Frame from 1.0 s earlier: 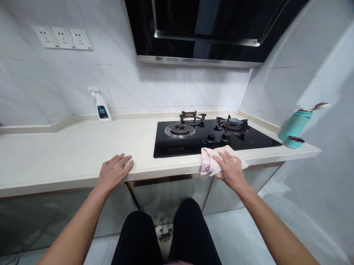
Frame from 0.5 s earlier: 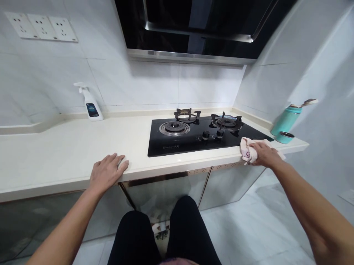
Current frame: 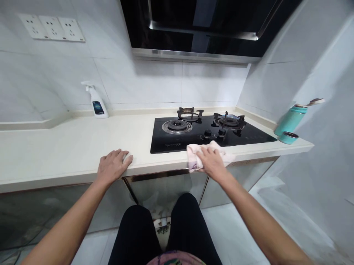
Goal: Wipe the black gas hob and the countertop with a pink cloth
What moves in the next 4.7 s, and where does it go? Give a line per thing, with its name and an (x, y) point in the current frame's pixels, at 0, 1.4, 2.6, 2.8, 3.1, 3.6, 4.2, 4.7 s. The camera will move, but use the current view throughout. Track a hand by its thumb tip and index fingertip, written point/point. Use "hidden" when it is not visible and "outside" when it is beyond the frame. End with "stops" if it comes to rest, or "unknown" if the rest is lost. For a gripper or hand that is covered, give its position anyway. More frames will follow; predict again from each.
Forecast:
pink cloth: (205, 156) (160, 166) (48, 184) (98, 178) (153, 172) (86, 181) (80, 190) (112, 185)
left hand: (130, 157)/(128, 154) (172, 181)/(166, 157) (67, 193)/(60, 170) (107, 186)/(105, 166) (157, 177)/(156, 163) (94, 184)/(91, 172) (97, 178)/(86, 178) unknown
right hand: (198, 168)/(197, 154) (176, 160)/(170, 152) (186, 157)/(185, 150) unknown

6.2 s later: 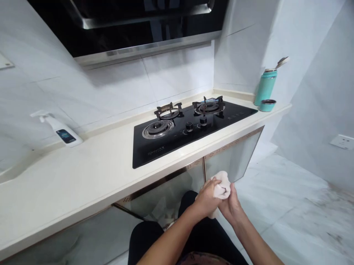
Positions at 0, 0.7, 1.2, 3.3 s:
pink cloth: (221, 188) (178, 176) (233, 147) (149, 209)
left hand: (224, 198)/(223, 182) (156, 160)/(155, 153) (158, 161)/(155, 154) (128, 197)/(125, 178)
right hand: (228, 182)/(216, 181) (163, 190)/(164, 179) (225, 149)/(221, 144) (145, 208)/(147, 206)

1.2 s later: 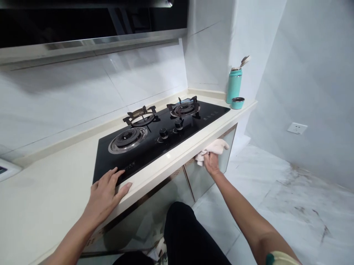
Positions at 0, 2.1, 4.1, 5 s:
pink cloth: (213, 149) (124, 242) hidden (119, 205)
left hand: (127, 183)/(125, 172) (83, 246)/(82, 215) (81, 239)/(81, 213) (85, 237)/(80, 216)
right hand: (205, 152)/(201, 148) (119, 244)/(122, 239) unknown

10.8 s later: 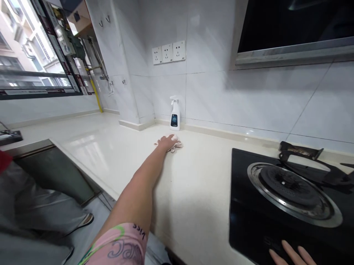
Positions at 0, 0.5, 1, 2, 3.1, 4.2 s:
pink cloth: (172, 144) (211, 164) (169, 156) (159, 167) (155, 207) (220, 238)
left hand: (180, 140)/(175, 135) (225, 167)/(217, 155) (177, 157)/(172, 144) (168, 169)/(166, 156) (158, 214)/(163, 189) outside/(223, 252)

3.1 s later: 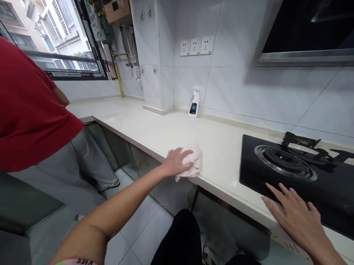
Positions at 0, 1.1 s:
pink cloth: (188, 162) (229, 186)
left hand: (191, 165)/(191, 153) (242, 219)/(231, 193)

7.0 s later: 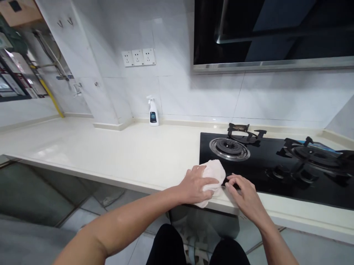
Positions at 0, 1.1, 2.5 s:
pink cloth: (210, 180) (168, 186) (191, 195)
left hand: (212, 193)/(217, 181) (167, 189)/(169, 179) (160, 179)/(164, 172)
right hand: (227, 184)/(227, 188) (225, 190)/(224, 183) (171, 204)/(171, 182)

